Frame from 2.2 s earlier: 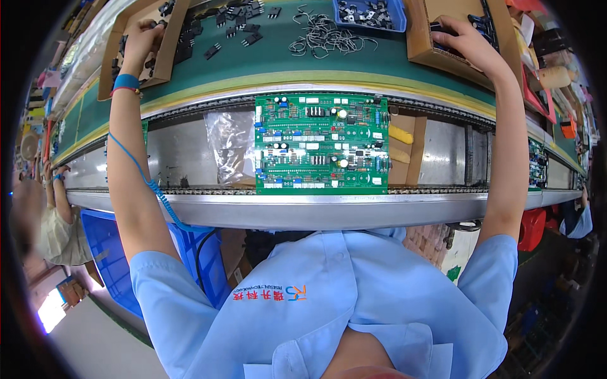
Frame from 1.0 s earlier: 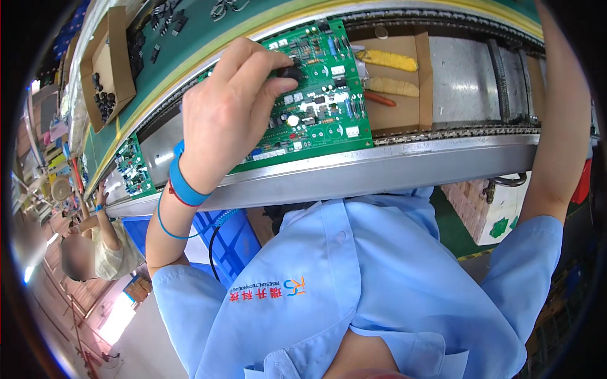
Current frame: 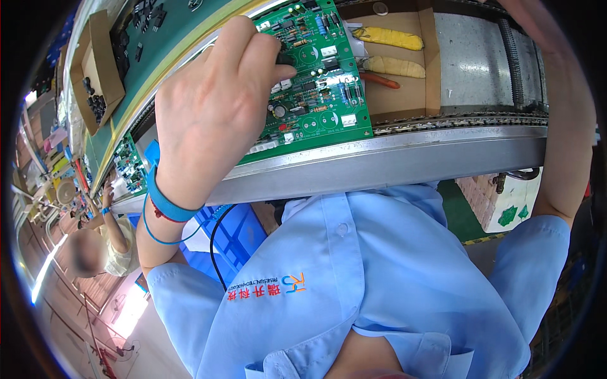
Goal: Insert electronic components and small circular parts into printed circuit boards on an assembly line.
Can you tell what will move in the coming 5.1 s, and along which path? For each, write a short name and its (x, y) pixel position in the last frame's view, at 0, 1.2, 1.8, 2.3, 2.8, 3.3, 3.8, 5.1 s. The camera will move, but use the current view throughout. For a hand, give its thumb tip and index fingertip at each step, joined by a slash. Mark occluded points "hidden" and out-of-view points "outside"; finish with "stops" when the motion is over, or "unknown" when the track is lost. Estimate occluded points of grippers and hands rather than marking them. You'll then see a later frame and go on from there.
black cylindrical inductor: hidden hidden hidden (237, 130) (299, 124) hidden hidden (301, 133)
dark blue electrolytic capacitor: hidden outside (317, 40) (298, 53) stops
left hand: (272, 69)/(262, 56) (278, 68)/(268, 47) (195, 104)/(207, 75) (231, 141)/(235, 106) (276, 138)/(289, 126) (281, 139)/(304, 118) (284, 143)/(302, 115) (147, 54)/(138, 41)

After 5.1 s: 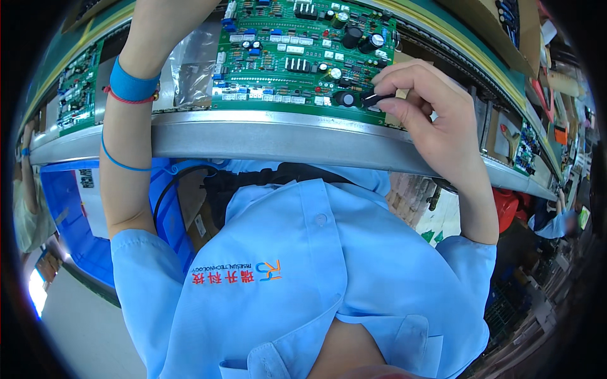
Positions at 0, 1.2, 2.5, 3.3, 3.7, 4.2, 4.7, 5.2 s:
flat black transistor: hidden hidden hidden (339, 6) (336, 27) (339, 28) (337, 26) (335, 32)
left hand: outside outside outside (322, 4)/outside (317, 27)/(320, 17) (316, 28)/(324, 18) (317, 28)/(322, 17) outside
right hand: (383, 107)/(380, 90) outside (369, 4)/(366, 3) outside outside outside outside outside

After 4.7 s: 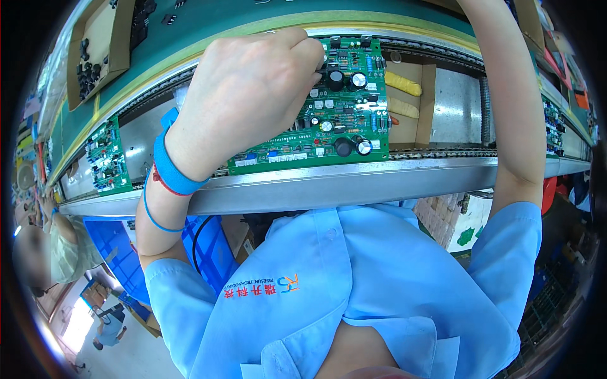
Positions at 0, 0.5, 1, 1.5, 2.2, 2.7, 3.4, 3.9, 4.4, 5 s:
small green daughter board: hidden hidden hidden hidden hidden hidden hidden (216, 254) (125, 234) (196, 159)
flat black transistor: hidden hidden hidden (330, 45) (325, 140) (323, 137) hidden hidden hidden hidden
left hand: (304, 76)/(303, 64) (255, 19)/outside outside (313, 28)/(299, 24) (312, 135)/(310, 129) (185, 122)/(172, 122) (201, 254)/(195, 257) (216, 253)/(211, 258) (127, 256)/(128, 245) (193, 190)/(164, 150)
right hand: outside (356, 12)/outside (371, 95)/(365, 91) (358, 96)/(359, 90) (372, 70)/(377, 51) (421, 51)/(415, 36) outside outside outside (248, 137)/(225, 126)

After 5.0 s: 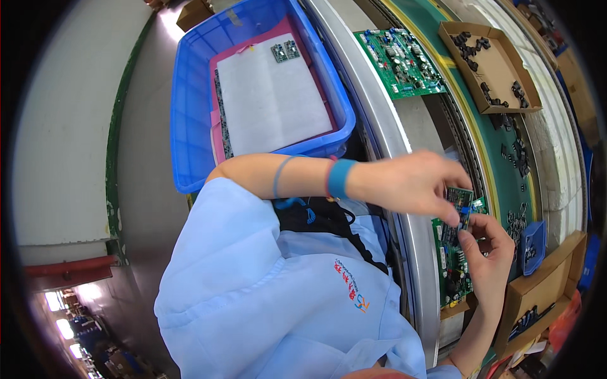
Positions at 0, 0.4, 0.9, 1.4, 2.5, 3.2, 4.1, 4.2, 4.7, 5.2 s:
large green circuit board: (458, 251) (458, 251) (458, 251) (458, 251) (458, 251) (458, 251) (458, 251) (458, 251) (461, 264) (458, 293)
small green daughter board: (459, 207) (477, 239) (469, 241) (466, 230) stops
small green daughter board: hidden hidden (261, 44) outside (447, 216) (443, 244) (437, 242) (436, 239) (441, 290) (441, 290)
left hand: (452, 211)/(463, 180) (254, 40)/(250, 44) (264, 40)/(260, 42) outside (452, 234)/(472, 208) (448, 187)/(482, 170) (444, 200)/(460, 191) (443, 201)/(456, 194) (454, 223)/(455, 220) (451, 254)/(455, 254)
right hand: (465, 237)/(469, 221) (492, 250)/(499, 237) (483, 252)/(488, 241) (482, 245)/(485, 236) (456, 255)/(471, 233) (457, 258)/(462, 248) (452, 263)/(459, 251) (450, 264)/(461, 249) (407, 280)/(417, 270) (419, 273)/(436, 264)

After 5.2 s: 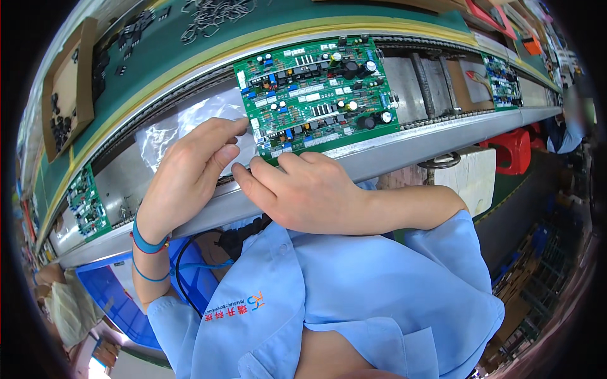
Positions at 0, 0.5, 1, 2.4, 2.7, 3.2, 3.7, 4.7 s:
large green circuit board: (316, 98) (320, 95) (318, 93) (318, 93) (337, 87) (422, 75) (457, 74) (480, 73)
left hand: (234, 146)/(243, 125) (235, 148)/(245, 122) (227, 150)/(233, 122) (224, 155)/(232, 121) (223, 157)/(230, 124) (226, 162)/(234, 132) (227, 164)/(236, 136) (222, 171)/(230, 138)
right hand: (266, 189)/(251, 167) (269, 185)/(248, 164) (265, 183)/(262, 173) (267, 185)/(264, 172) (286, 176)/(273, 155) (378, 126)/(383, 127) (422, 105)/(425, 106) (460, 96)/(459, 91)

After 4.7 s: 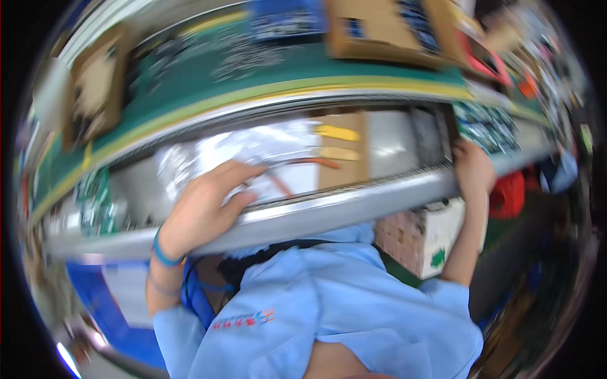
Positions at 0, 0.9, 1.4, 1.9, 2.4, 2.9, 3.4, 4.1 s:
large green circuit board: (481, 128) (507, 127) (506, 135) stops
large green circuit board: (95, 201) (109, 193) (205, 169) (268, 156) stops
flat black transistor: hidden hidden hidden hidden hidden (161, 54) (273, 129) (279, 129)
left hand: (248, 197)/(260, 169) (73, 182)/(80, 190) (156, 160)/(136, 141) (187, 81)/(172, 66) (192, 49)/(183, 45) (169, 60)/(168, 50) (262, 131)/(263, 125) (161, 75)/(149, 64)
right hand: (461, 150)/(460, 145) (489, 127)/(492, 124) (396, 37)/(405, 29) (363, 29)/(360, 21) outside (294, 23)/(296, 21) (302, 7)/(294, 5) (293, 91)/(289, 91)

